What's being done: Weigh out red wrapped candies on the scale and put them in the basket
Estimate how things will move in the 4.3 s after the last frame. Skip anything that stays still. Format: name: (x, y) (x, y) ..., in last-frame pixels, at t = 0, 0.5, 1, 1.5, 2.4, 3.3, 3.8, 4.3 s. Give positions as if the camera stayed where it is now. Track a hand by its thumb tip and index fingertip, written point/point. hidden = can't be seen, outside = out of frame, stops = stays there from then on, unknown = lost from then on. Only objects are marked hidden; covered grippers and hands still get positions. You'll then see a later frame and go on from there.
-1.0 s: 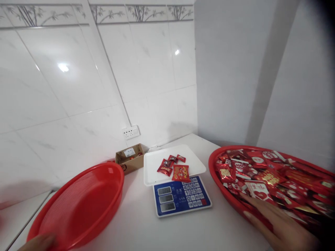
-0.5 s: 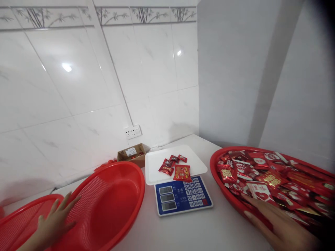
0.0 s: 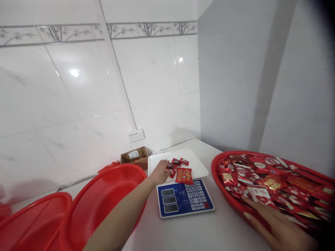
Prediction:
red plastic basket: (105, 208) (105, 208) (105, 208) (105, 208) (105, 208) (105, 208) (103, 208) (111, 188)
red wrapped candy: (171, 172) (172, 165) (151, 180) (119, 202) stops
pair of small red candies: (180, 162) (180, 162) (180, 162) (184, 161) (133, 196) stops
left hand: (171, 170)/(169, 163) (175, 166)/(171, 165) (139, 176)/(132, 176) (187, 163)/(184, 157) (140, 178)/(140, 173) (141, 169)/(144, 160) (126, 230)/(136, 209) unknown

